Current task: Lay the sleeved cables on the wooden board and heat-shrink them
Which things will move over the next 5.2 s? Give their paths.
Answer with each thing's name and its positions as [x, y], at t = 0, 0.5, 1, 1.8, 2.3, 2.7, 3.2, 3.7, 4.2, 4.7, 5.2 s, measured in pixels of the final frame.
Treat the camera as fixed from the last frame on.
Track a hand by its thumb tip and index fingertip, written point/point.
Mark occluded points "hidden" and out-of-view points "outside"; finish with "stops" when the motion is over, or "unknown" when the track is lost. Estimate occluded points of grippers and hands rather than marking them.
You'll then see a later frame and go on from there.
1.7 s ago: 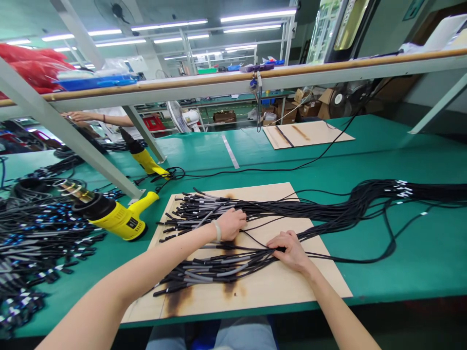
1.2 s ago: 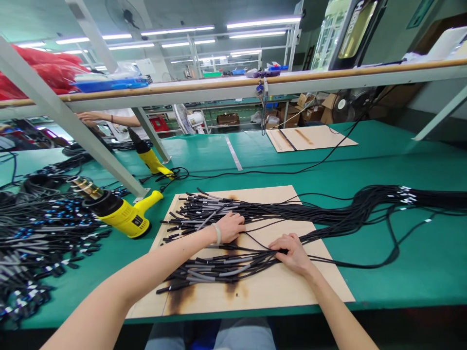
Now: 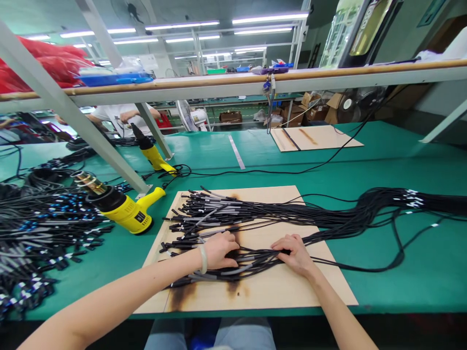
large bundle of black sleeved cables: [279, 211] [279, 211] [278, 212] [274, 204] [269, 191] [269, 190] [269, 192] [271, 180] stops
left hand: [237, 266]/[237, 253] [224, 258]/[213, 252] [213, 237]/[214, 233] [218, 199]/[220, 196] [224, 182]/[226, 180] [226, 184]/[227, 181] [284, 210]/[282, 201] [292, 188]/[286, 184] [247, 191]/[248, 190] [238, 184]/[235, 184] [208, 204]/[206, 204]

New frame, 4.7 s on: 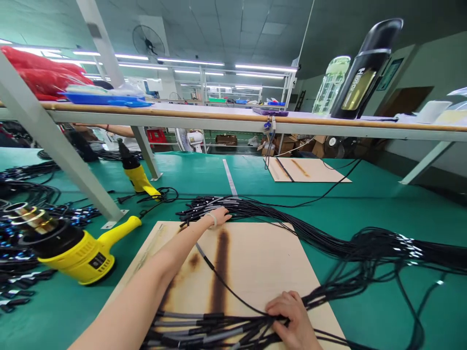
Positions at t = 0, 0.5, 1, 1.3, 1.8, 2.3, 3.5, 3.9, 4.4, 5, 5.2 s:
small bundle of black sleeved cables: [244, 328] [243, 331] [241, 333] [242, 332] [244, 329] [244, 300] [229, 294] stops
single black cable with grey sleeve: hidden hidden hidden hidden hidden hidden [217, 332] [216, 344] outside outside outside
left hand: [231, 217]/[228, 216] [194, 242]/[191, 242] [168, 294]/[156, 296] outside/[156, 312] outside/[162, 314] [171, 311]/[165, 293] [126, 315]/[143, 303] [131, 315]/[142, 314] outside outside outside
right hand: [278, 322]/[270, 319] [275, 320]/[269, 319] [278, 319]/[271, 313] [277, 315]/[272, 309] [285, 331]/[287, 312] [271, 314]/[272, 312] [212, 348]/outside outside outside stops

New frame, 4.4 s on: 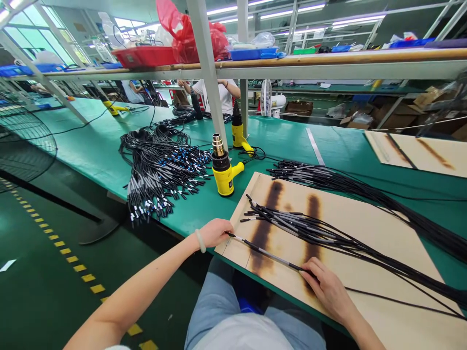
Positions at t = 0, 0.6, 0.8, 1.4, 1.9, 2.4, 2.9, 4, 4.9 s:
single black cable with grey sleeve: [293, 266] [291, 267] [292, 268] [303, 276] stops
single black cable with grey sleeve: hidden hidden hidden hidden hidden [303, 250] [306, 259] [295, 258] [307, 263]
left hand: [227, 235]/[232, 237] [225, 233]/[230, 237] [225, 235]/[235, 232] [228, 239]/[236, 239] [225, 233]/[237, 229] [247, 216]/[254, 213] [256, 222]/[254, 225] [231, 226]/[242, 224] [234, 228]/[238, 231]
right hand: [303, 271]/[301, 273] [299, 272]/[297, 273] [300, 272]/[298, 274] [313, 280]/[311, 280] [332, 262]/[332, 256] [308, 254]/[307, 254] [314, 262]/[313, 265] [300, 261]/[299, 263] [314, 266]/[312, 267]

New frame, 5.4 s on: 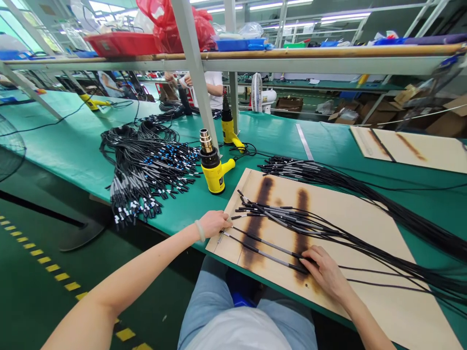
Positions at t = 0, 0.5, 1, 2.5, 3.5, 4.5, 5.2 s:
single black cable with grey sleeve: hidden hidden [290, 238] [286, 225] [288, 236] [288, 240] [289, 240]
right hand: [303, 258]/[302, 259] [313, 241]/[311, 239] [295, 240]/[296, 244] [288, 228]/[280, 218] [289, 239]/[285, 238] [287, 239]/[288, 243] [295, 241]/[296, 243]

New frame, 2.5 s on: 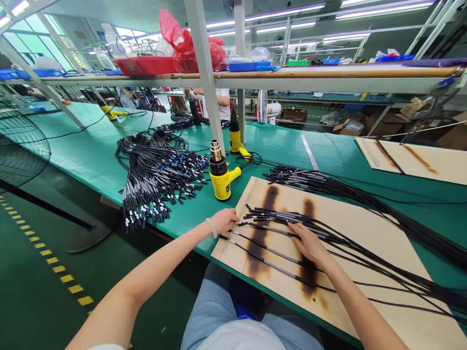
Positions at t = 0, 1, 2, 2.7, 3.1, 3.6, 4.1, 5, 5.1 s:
single black cable with grey sleeve: [293, 235] [294, 247] [295, 250] [295, 251] [297, 253] [299, 255] stops
right hand: [295, 237]/[286, 227] [295, 249]/[292, 248] [293, 249]/[295, 253] [302, 251]/[303, 253] [304, 253]/[308, 261] [306, 254]/[313, 262] [307, 255]/[315, 264] [325, 239]/[324, 239] [320, 238]/[321, 240]

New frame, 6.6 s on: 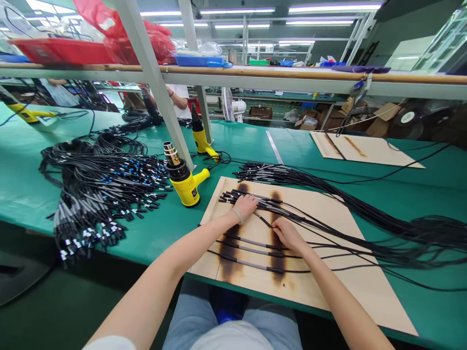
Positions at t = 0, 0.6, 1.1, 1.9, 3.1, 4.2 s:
single black cable with grey sleeve: [273, 227] [269, 226] [267, 230] [266, 235] [273, 238] [273, 237]
left hand: [254, 205]/[255, 206] [235, 209]/[240, 206] [216, 214]/[221, 216] [208, 220]/[216, 223] [208, 222]/[216, 223] [251, 209]/[253, 213]
right hand: [276, 227]/[273, 229] [271, 227]/[274, 232] [272, 232]/[276, 237] [271, 236]/[273, 239] [279, 238]/[280, 240] [295, 234]/[293, 231]

